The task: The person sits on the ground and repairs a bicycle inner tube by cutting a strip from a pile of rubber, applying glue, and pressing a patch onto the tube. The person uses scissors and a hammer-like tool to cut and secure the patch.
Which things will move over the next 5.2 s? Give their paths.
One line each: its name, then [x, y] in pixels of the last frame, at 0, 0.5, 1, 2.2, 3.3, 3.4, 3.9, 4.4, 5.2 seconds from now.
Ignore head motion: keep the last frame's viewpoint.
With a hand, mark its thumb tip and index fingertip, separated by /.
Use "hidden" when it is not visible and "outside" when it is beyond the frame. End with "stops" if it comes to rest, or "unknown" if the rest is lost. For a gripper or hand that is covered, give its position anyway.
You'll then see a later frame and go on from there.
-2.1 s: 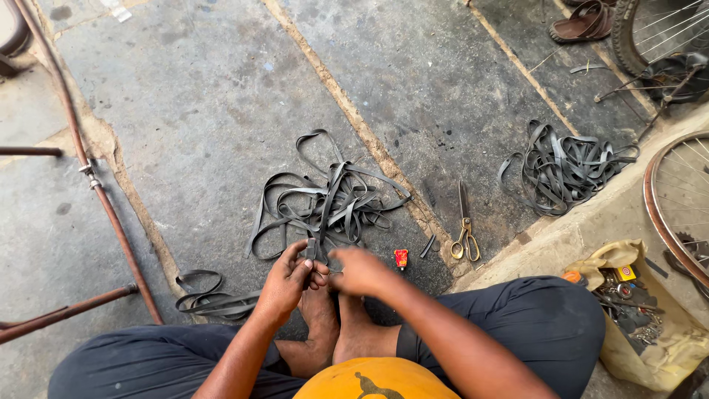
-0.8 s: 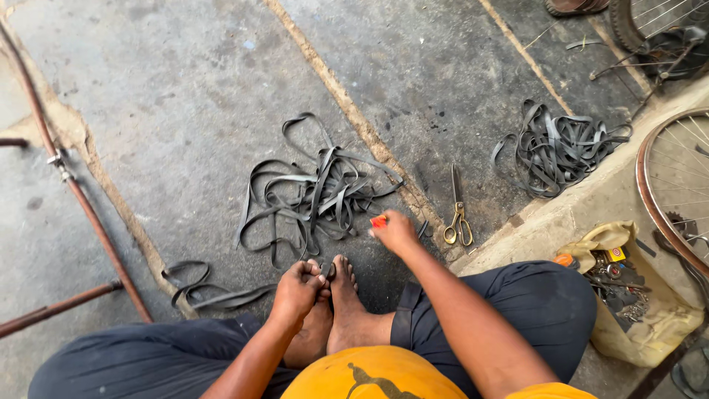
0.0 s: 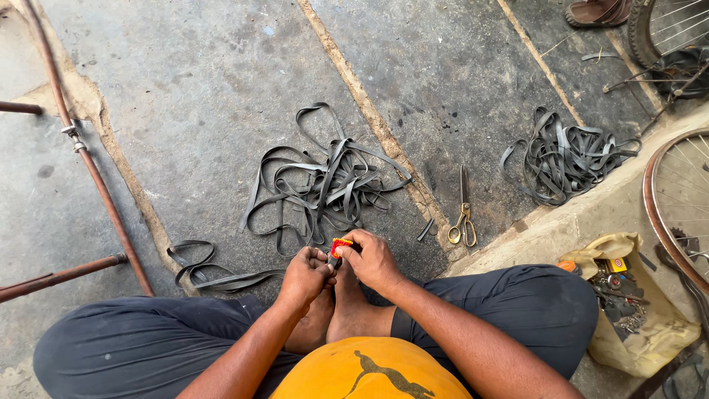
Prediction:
red glue tube: [340, 247] [339, 246] [339, 244] [339, 247] [401, 237] stops
right hand: [338, 249]/[344, 245] [336, 250]/[342, 246] [337, 249]/[343, 246] [338, 248]/[346, 246] [381, 235]/[383, 218] [369, 244]/[364, 226] [352, 270]/[332, 254] [351, 270]/[332, 254] [358, 272]/[332, 255]

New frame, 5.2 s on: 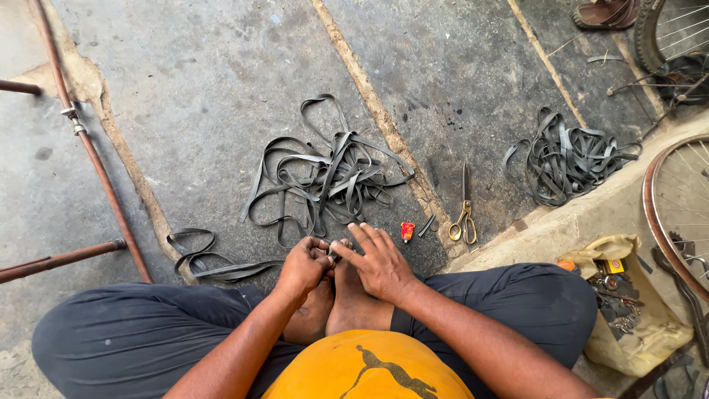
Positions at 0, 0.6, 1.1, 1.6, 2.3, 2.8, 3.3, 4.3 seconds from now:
long black rubber strip: [332, 254] [332, 251] [332, 251] [331, 250] [333, 248] [310, 200] [318, 195] [290, 175]
left hand: [330, 258]/[328, 247] [327, 260]/[325, 248] [328, 258]/[327, 255] [327, 256]/[330, 259] [329, 253]/[330, 257] [310, 208]/[303, 202] [314, 207]/[308, 200] [296, 190]/[291, 184]
right hand: [360, 264]/[335, 246] [362, 255]/[343, 237] [357, 260]/[336, 244] [361, 257]/[339, 241] [371, 236]/[367, 217] [318, 264]/[316, 235] [316, 268]/[311, 234] [299, 272]/[296, 222]

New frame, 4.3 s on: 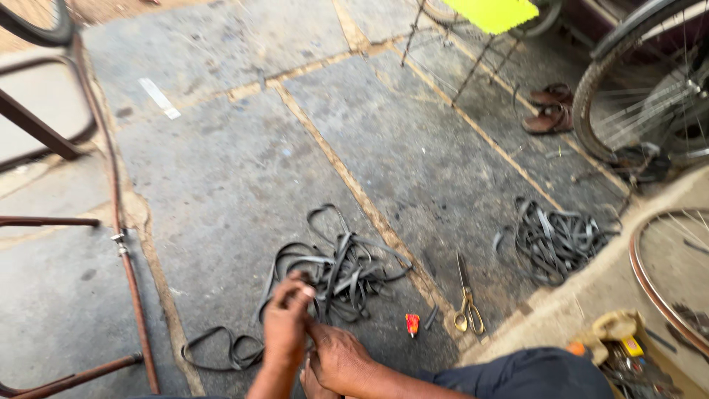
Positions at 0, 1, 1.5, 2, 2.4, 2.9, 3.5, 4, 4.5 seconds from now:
long black rubber strip: [299, 279] [303, 273] [292, 273] [287, 275] [284, 276] [325, 303] [343, 296] [350, 306] [339, 301]
left hand: [304, 292]/[300, 287] [299, 284]/[295, 280] [291, 285]/[286, 280] [291, 286]/[285, 281] [284, 285]/[282, 283] [316, 299]/[311, 294] [335, 306]/[331, 301] [339, 314]/[336, 309] [329, 309]/[325, 309]
right hand: [307, 374]/[304, 322] [323, 323]/[319, 311] [325, 321]/[322, 314] [327, 317]/[324, 314] [324, 306]/[322, 308] [349, 292]/[342, 288] [349, 304]/[339, 294] [356, 308]/[348, 302] [355, 307]/[351, 300]

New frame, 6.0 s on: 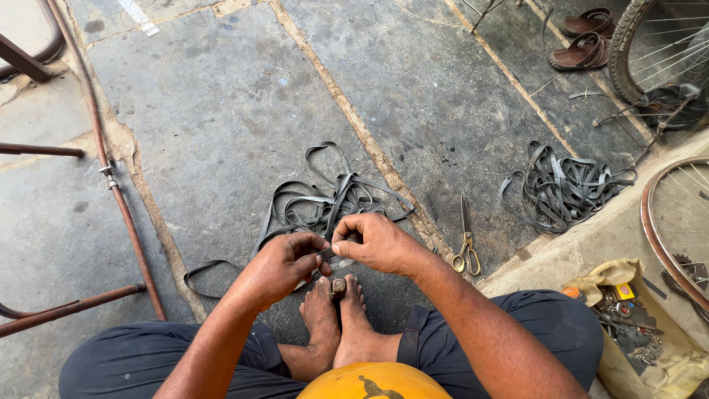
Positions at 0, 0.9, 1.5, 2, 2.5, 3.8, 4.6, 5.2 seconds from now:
brass-handled scissors: [465, 241] [465, 241] [467, 247] [454, 238] [386, 233] [331, 276] stops
long black rubber strip: [327, 254] [327, 256] [275, 273] [326, 290] stops
left hand: [319, 260]/[329, 252] [323, 259]/[322, 260] [291, 274]/[290, 274] [326, 290]/[323, 281] [332, 299]/[325, 279] stops
right hand: [334, 250]/[339, 247] [333, 256]/[332, 237] [466, 241]/[479, 235] [445, 231]/[457, 233] [391, 248]/[388, 234] [348, 293]/[352, 284] [347, 296]/[351, 287] [344, 296]/[349, 289]

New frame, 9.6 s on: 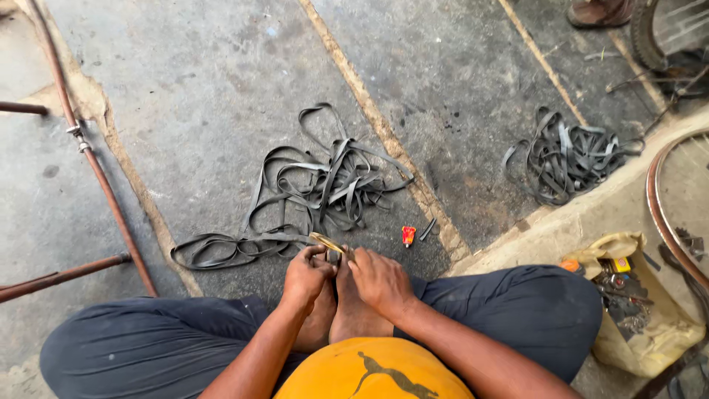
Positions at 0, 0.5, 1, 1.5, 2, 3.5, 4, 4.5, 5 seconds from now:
brass-handled scissors: [337, 247] [464, 207] [505, 206] stops
long black rubber strip: [331, 257] [263, 231] [326, 200] [393, 173] [415, 139] [396, 172] [403, 167] [369, 187] [363, 191]
left hand: [331, 267]/[324, 247] [268, 228]/[263, 212] [333, 214]/[331, 201] [287, 203]/[277, 208] [312, 181]/[320, 177] [324, 227]/[326, 218] [381, 201]/[382, 204] [367, 199]/[373, 177] [362, 200]/[358, 181]
right hand: [352, 268]/[358, 259] [463, 215]/[466, 210] [317, 216]/[303, 180] [500, 144]/[482, 130] [517, 94]/[537, 58] [482, 104]/[460, 100] [434, 116]/[410, 115] [386, 153]/[382, 167] [371, 197]/[367, 176]

